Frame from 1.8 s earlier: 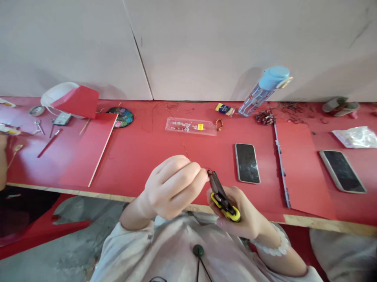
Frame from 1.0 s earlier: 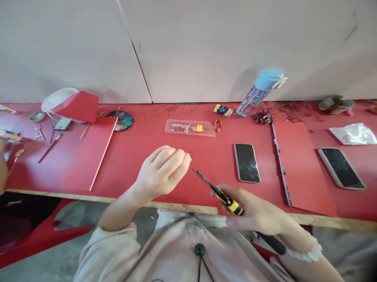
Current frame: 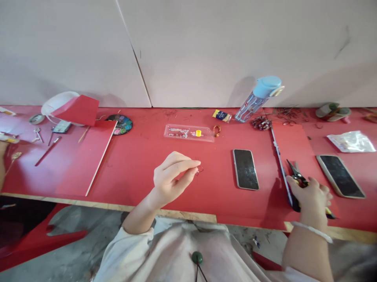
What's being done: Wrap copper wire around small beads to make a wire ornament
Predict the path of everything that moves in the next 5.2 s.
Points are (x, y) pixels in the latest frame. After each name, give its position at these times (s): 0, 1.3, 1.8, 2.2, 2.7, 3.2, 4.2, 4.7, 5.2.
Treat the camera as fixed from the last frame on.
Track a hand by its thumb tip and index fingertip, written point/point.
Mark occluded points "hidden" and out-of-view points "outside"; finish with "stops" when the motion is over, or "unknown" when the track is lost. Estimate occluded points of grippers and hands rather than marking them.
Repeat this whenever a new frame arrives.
copper wire ornament with beads: (199, 169) (205, 179) (208, 175) (205, 152) (205, 140) (207, 142) (202, 138) (194, 128) (189, 126)
left hand: (194, 167)/(201, 169) (208, 177)/(200, 184) (205, 177)/(206, 178) (205, 160)/(205, 162) (206, 144)/(203, 147) (207, 140)/(207, 146) (206, 131)/(197, 145) (196, 126)/(190, 141) (189, 123)/(188, 134)

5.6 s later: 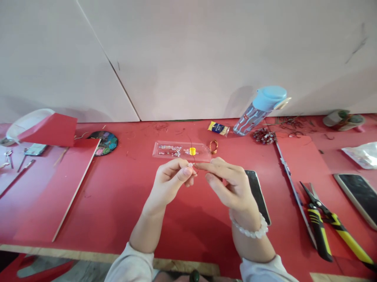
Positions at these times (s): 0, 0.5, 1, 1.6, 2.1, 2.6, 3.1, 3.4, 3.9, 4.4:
copper wire ornament with beads: (191, 165) (201, 169) (198, 163) (192, 161) (194, 164) (191, 168) (189, 161) (194, 172) (193, 177) (185, 166)
left hand: (194, 168)/(190, 180) (206, 173)/(197, 183) (199, 168)/(195, 180) (189, 164)/(188, 175) (191, 165)/(189, 177) (189, 169)/(184, 180) (186, 162)/(182, 173) (191, 175)/(186, 182) (197, 176)/(193, 184) (187, 165)/(181, 177)
right hand: (206, 173)/(191, 169) (205, 178)/(206, 165) (203, 167)/(198, 169) (197, 189)/(188, 195) (191, 195)/(182, 202) (187, 209)/(181, 221) (189, 211)/(174, 220) (208, 162)/(199, 148) (210, 176)/(205, 147) (221, 171)/(214, 158)

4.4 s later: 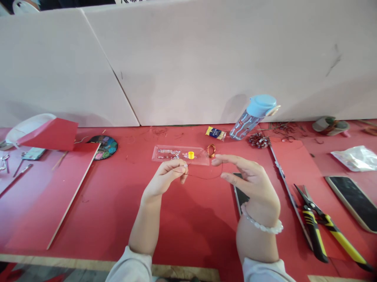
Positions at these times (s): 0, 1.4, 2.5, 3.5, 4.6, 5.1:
copper wire ornament with beads: (184, 169) (179, 170) (191, 180) (203, 182) (189, 172) (194, 169)
left hand: (187, 168)/(181, 180) (181, 168)/(175, 183) (191, 178)/(179, 190) (199, 180)/(197, 195) (187, 171)/(183, 191) (190, 168)/(187, 186)
right hand: (219, 173)/(212, 161) (209, 185)/(201, 187) (212, 180)/(220, 192) (203, 174)/(206, 191) (198, 193)/(195, 200) (214, 209)/(209, 210)

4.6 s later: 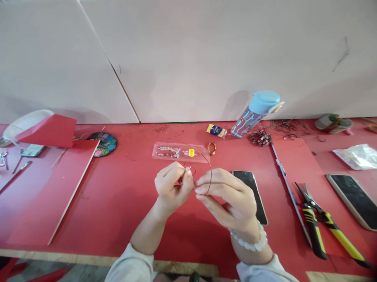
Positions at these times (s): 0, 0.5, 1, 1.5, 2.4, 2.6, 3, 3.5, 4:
copper wire ornament with beads: (189, 169) (194, 166) (195, 167) (197, 167) (197, 172) (198, 174) (203, 175) (208, 181) (210, 182)
left hand: (187, 169)/(183, 189) (190, 165)/(187, 184) (197, 172)/(196, 179) (197, 172)/(195, 165) (200, 178)/(196, 172) (197, 182)/(207, 166) (207, 187)/(206, 167) (213, 194)/(205, 178) (216, 192)/(211, 180)
right hand: (198, 191)/(195, 198) (215, 207)/(210, 209) (200, 175)/(196, 172) (204, 176)/(197, 171) (206, 176)/(198, 173) (209, 174)/(201, 176) (212, 175)/(203, 175) (213, 176)/(208, 181) (211, 185)/(223, 197)

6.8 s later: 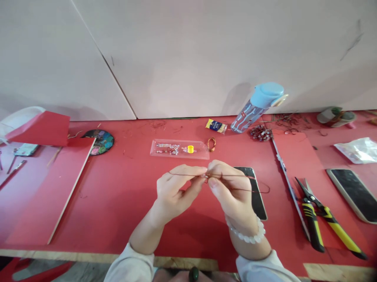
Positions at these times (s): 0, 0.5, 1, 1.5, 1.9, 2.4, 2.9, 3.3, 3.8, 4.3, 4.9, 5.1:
copper wire ornament with beads: (206, 176) (200, 169) (189, 159) (178, 159) (165, 170) (190, 175) (207, 185) (196, 169) stops
left hand: (203, 176)/(210, 175) (198, 170)/(200, 170) (187, 161)/(190, 158) (178, 161)/(178, 160) (162, 175)/(165, 171) (187, 177)/(187, 169) (204, 183)/(207, 187) (201, 170)/(194, 169) (194, 170)/(193, 169) (193, 170)/(196, 168) stops
right hand: (207, 177)/(213, 192) (228, 159)/(226, 163) (227, 171)/(217, 170) (208, 150)/(199, 150) (207, 151)/(202, 155) (223, 142)/(219, 146) (229, 141)/(229, 139) (201, 164)/(198, 165) (224, 145)/(223, 154) (227, 140)/(227, 149) (219, 144)/(221, 146) (203, 150)/(203, 156)

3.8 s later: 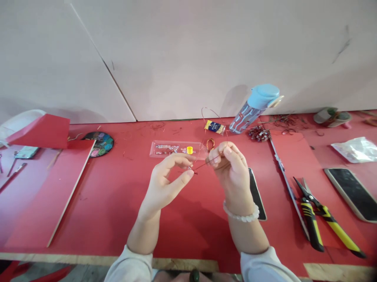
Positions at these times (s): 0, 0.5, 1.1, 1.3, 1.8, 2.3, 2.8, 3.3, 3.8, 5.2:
copper wire ornament with beads: (193, 168) (195, 168) (196, 170) (193, 169) (189, 166) (187, 169) (197, 171) (185, 168) (184, 165) (201, 164)
left hand: (193, 171)/(191, 170) (192, 170)/(195, 168) (192, 171)/(196, 168) (192, 170)/(195, 167) (186, 165)/(188, 160) (185, 167)/(191, 164) (195, 170)/(201, 170) (183, 166)/(187, 163) (181, 163)/(185, 159) (195, 164)/(202, 163)
right hand: (222, 146)/(220, 155) (225, 141)/(225, 150) (217, 145)/(219, 147) (202, 151)/(202, 157) (207, 154)/(211, 157) (212, 149)/(203, 143) (198, 152)/(190, 159) (201, 165)/(206, 140) (191, 177)/(187, 182) (208, 177)/(210, 189)

